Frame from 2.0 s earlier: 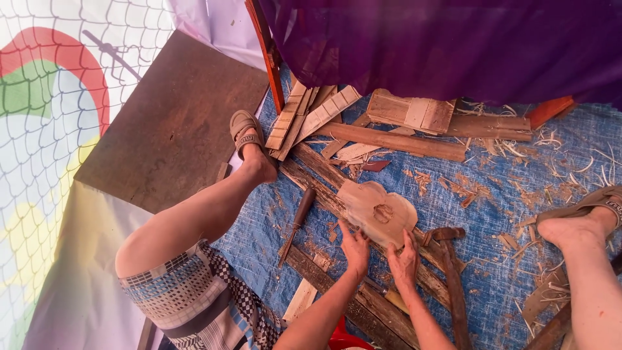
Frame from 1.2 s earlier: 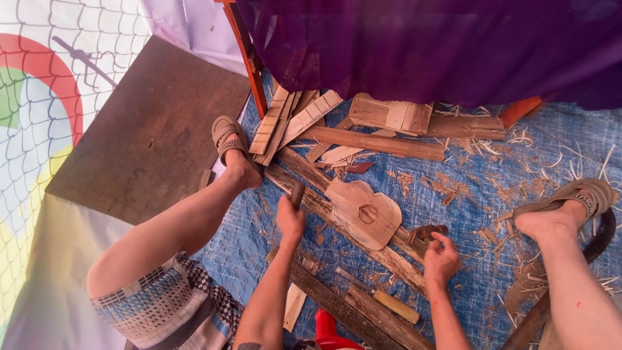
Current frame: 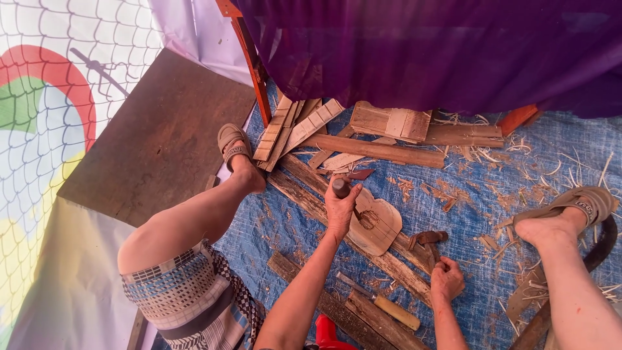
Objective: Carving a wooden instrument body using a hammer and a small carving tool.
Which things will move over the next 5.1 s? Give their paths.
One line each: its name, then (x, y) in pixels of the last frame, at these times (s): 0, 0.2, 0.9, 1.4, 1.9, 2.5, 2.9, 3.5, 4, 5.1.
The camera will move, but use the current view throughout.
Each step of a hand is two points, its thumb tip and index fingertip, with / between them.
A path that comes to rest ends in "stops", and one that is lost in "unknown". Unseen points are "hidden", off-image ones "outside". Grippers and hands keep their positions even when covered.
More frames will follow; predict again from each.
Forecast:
dark-handled carving chisel: (346, 197) (346, 197) (362, 198) (359, 196) (361, 193) (360, 193) (364, 193) (368, 195) (372, 197) (374, 202)
claw hammer: (436, 257) (435, 256) (437, 255) (438, 256) (437, 255) (437, 255) (435, 257) (318, 182) (376, 176) (347, 210)
left hand: (361, 186)/(351, 183) (359, 186)/(351, 181) (379, 193)/(368, 182) (379, 192)/(366, 179) (380, 188)/(369, 176) (380, 189)/(368, 178) (380, 191)/(372, 188) (384, 191)/(375, 193) (387, 194)/(377, 196) (388, 202)/(379, 201)
right hand: (442, 265)/(443, 258) (442, 266)/(443, 259) (439, 264)/(441, 260) (431, 263)/(439, 261) (430, 263)/(440, 261) (429, 263)/(440, 261) (429, 268)/(441, 262) (433, 168)/(429, 196) (425, 171)/(443, 177) (398, 201)/(388, 184)

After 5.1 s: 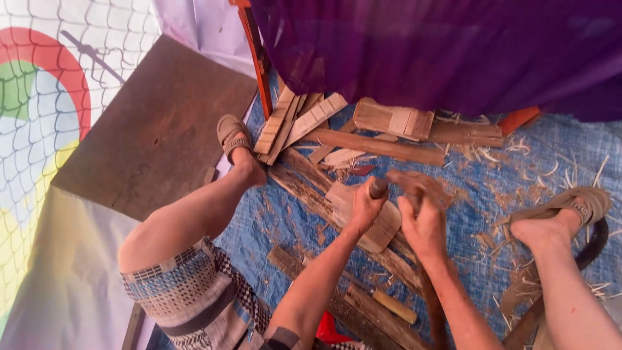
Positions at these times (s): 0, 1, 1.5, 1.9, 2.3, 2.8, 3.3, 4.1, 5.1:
dark-handled carving chisel: (376, 192) (319, 205) (337, 185) (342, 191) (345, 190) (379, 203) (378, 201) (377, 196) (318, 197)
claw hammer: (421, 216) (402, 249) (401, 250) (399, 250) (399, 249) (404, 245) (417, 204) (410, 206) (399, 256)
left hand: (389, 193)/(381, 192) (307, 193)/(306, 199) (344, 170)/(339, 177) (354, 178)/(348, 185) (361, 178)/(351, 182) (389, 199)/(383, 202) (388, 198)/(382, 198) (394, 201)/(384, 196) (302, 178)/(299, 183)
right hand: (403, 192)/(395, 176) (391, 245)/(402, 260) (391, 245)/(400, 261) (389, 244)/(398, 261) (389, 244)/(398, 258) (397, 241)/(404, 236) (393, 201)/(403, 192) (387, 194)/(391, 186) (389, 254)/(402, 251)

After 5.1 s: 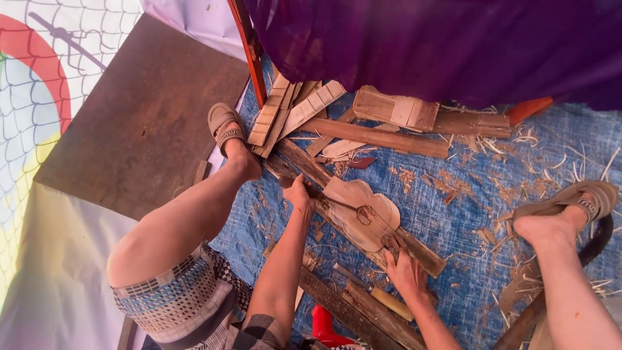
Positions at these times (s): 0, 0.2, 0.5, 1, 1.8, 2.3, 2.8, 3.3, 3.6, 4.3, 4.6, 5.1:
dark-handled carving chisel: (315, 193) (314, 203) (334, 189) (375, 203) (376, 206) (378, 200) (367, 193) (327, 185) (321, 194) (333, 194) (328, 199) (322, 199)
claw hammer: (398, 255) (402, 254) (398, 256) (419, 238) (412, 228) (415, 215) (398, 253) (399, 255) (402, 257) (403, 253) (445, 250) (462, 278)
left hand: (298, 174)/(294, 179) (293, 187)/(289, 193) (338, 167)/(332, 175) (387, 197)/(381, 200) (394, 201)/(383, 203) (390, 201)/(383, 197) (382, 192)/(375, 192) (325, 167)/(320, 167) (306, 175)/(303, 180) (340, 175)/(337, 182) (319, 181)/(318, 186) (306, 180)/(312, 190)
right hand: (389, 253)/(401, 250) (392, 253)/(404, 246) (389, 254)/(402, 245) (408, 233)/(411, 233) (400, 222)/(385, 201) (402, 217)/(409, 195) (391, 253)/(403, 247) (390, 254)/(402, 271) (390, 254)/(402, 275) (394, 251)/(403, 268) (442, 250)/(452, 251) (373, 266)/(404, 229)

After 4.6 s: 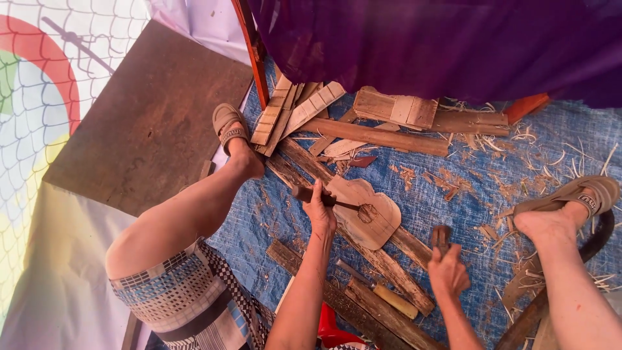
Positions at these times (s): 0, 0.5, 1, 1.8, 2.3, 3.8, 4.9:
dark-handled carving chisel: (326, 200) (321, 200) (323, 201) (316, 207) (361, 199) (372, 198) (375, 199)
claw hammer: (442, 249) (459, 277) (459, 277) (459, 277) (459, 277) (406, 200) (423, 238)
left hand: (317, 182)/(316, 188) (304, 182)/(310, 192) (315, 185)/(313, 190) (298, 193)/(300, 202) (377, 190)/(371, 191) (385, 196)/(375, 199) (393, 205)/(381, 197)
right hand: (440, 250)/(450, 251) (372, 267)/(401, 229) (412, 246)/(426, 219) (374, 251)/(377, 233) (376, 250)/(378, 232) (396, 201)/(399, 197) (413, 232)/(420, 216)

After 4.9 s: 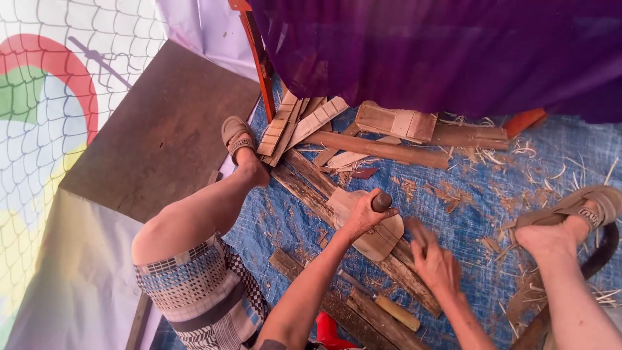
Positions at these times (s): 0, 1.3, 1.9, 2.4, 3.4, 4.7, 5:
dark-handled carving chisel: (378, 206) (323, 206) (361, 199) (368, 206) (378, 219) (373, 217) (371, 214)
claw hammer: (425, 245) (407, 253) (407, 254) (405, 254) (431, 226) (447, 223) (458, 262)
left hand: (396, 213)/(384, 204) (304, 186)/(300, 194) (380, 193)/(369, 198) (386, 202)/(375, 199) (390, 217)/(383, 220) (390, 218)/(380, 217) (385, 215)/(377, 215)
right hand: (416, 240)/(422, 224) (399, 256)/(407, 239) (397, 251)/(406, 240) (396, 251)/(405, 247) (412, 221)/(401, 202) (430, 204)/(437, 190) (455, 266)/(467, 269)

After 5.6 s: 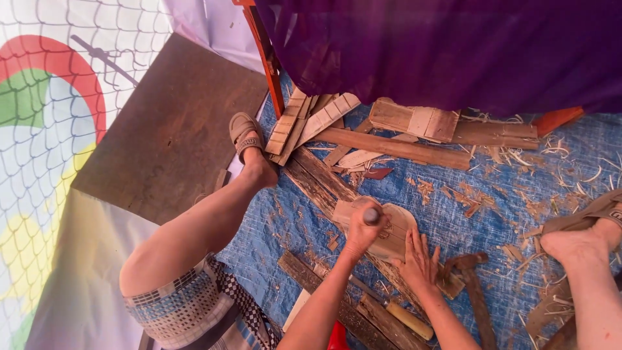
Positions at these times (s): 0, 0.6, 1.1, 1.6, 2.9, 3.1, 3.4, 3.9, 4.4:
carved wooden instrument body: (377, 228) (382, 227) (380, 230) (385, 228) (425, 217) (423, 212) (416, 205) (386, 208) (378, 219)
dark-handled carving chisel: (371, 218) (331, 216) (301, 210) (315, 225) stops
left hand: (389, 218)/(380, 219) (316, 201)/(316, 206) (308, 205)/(289, 203) (368, 211)/(349, 180) (397, 212)/(398, 193) (389, 206)/(385, 186) (379, 192)/(381, 186) (353, 201)/(354, 198) (356, 217)/(351, 224)
right hand: (390, 257)/(410, 229) (394, 261)/(414, 229) (402, 234)/(422, 213) (415, 211)/(415, 207) (442, 230)/(489, 179) (496, 215)/(518, 176) (468, 205)/(467, 196) (468, 235)/(466, 231) (422, 275)/(418, 266)

